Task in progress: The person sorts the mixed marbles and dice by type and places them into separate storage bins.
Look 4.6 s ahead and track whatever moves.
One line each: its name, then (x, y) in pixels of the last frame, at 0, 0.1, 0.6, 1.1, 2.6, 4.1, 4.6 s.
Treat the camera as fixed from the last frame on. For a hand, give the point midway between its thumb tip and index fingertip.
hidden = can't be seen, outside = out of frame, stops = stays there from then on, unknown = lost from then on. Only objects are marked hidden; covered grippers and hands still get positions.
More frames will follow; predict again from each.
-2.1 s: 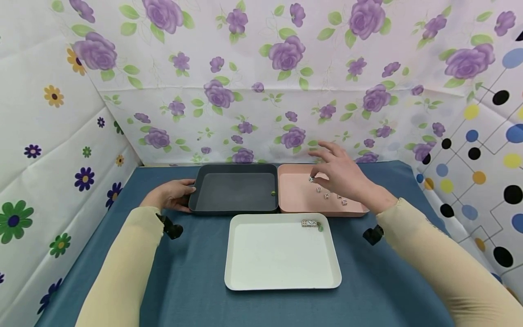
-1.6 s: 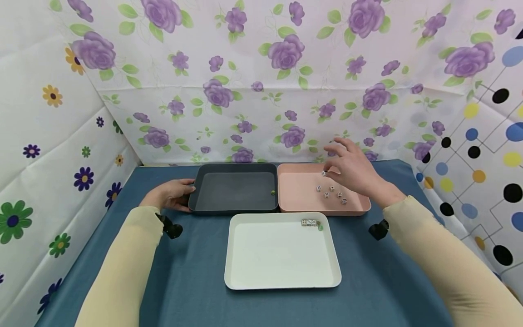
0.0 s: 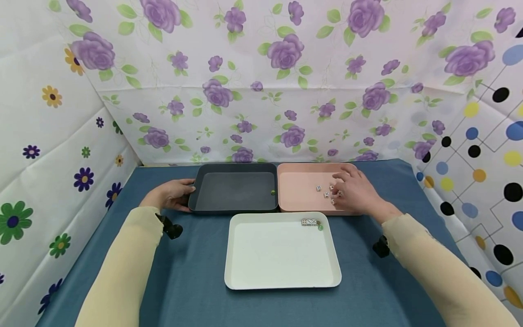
right hand: (329, 197) (329, 196) (328, 192) (326, 188) (307, 200) (298, 220) (299, 226)

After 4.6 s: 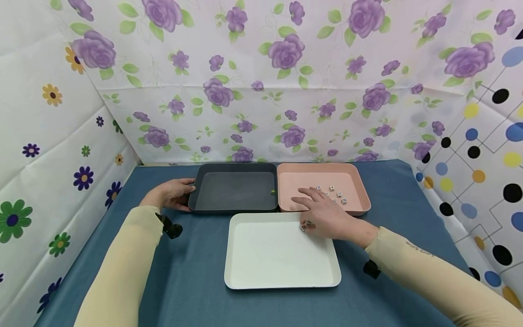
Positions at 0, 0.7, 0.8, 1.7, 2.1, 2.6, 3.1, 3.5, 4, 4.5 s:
small white die: (303, 226) (303, 220) (304, 216) (307, 185) (310, 178) (314, 179) (315, 190) stops
right hand: (299, 226) (301, 219) (301, 216) (305, 186) (307, 179) (312, 180) (313, 189) stops

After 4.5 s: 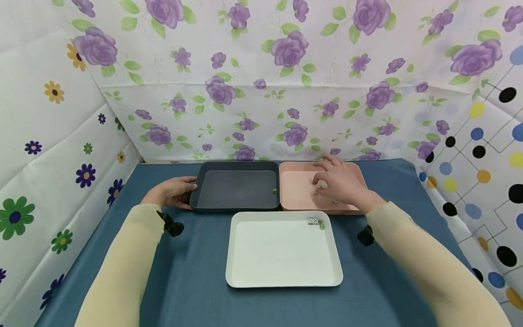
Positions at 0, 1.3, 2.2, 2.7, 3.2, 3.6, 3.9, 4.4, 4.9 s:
right hand: (311, 188) (311, 202) (307, 218) (307, 219) (305, 225) stops

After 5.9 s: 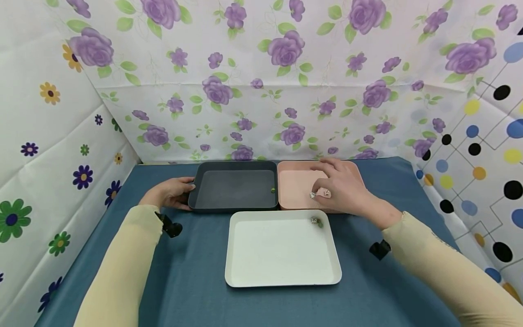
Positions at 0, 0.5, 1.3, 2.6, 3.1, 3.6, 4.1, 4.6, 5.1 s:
small white die: (312, 194) (319, 181) (322, 191) (322, 198) stops
right hand: (311, 194) (318, 183) (319, 192) (318, 192) (317, 191) (315, 195) (311, 214) (311, 217) (310, 223)

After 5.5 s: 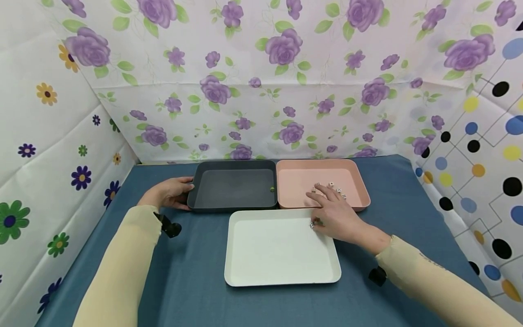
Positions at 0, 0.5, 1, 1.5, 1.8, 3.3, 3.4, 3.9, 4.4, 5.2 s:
small white die: (312, 224) (316, 212) (321, 194) (319, 180) (316, 178) (308, 191) stops
right hand: (310, 224) (313, 210) (320, 194) (318, 182) (314, 180) (305, 188) (304, 187) (308, 184) (312, 187) (313, 200)

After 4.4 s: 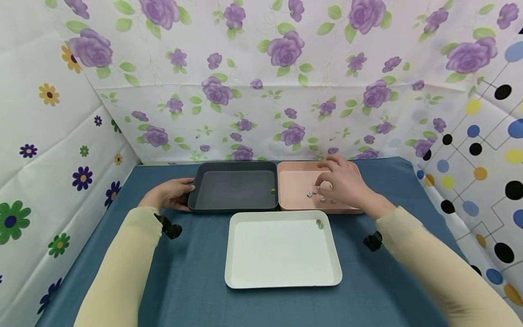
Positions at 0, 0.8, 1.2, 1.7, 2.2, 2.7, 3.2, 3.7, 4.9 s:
green glass marble: (320, 226) (320, 226) (320, 226) (320, 226) (320, 227) (319, 227) (318, 224) (315, 215) (278, 189)
right hand: (313, 188) (314, 202) (314, 213) (318, 219) (315, 218) (317, 219) (316, 222) (312, 212) (277, 188)

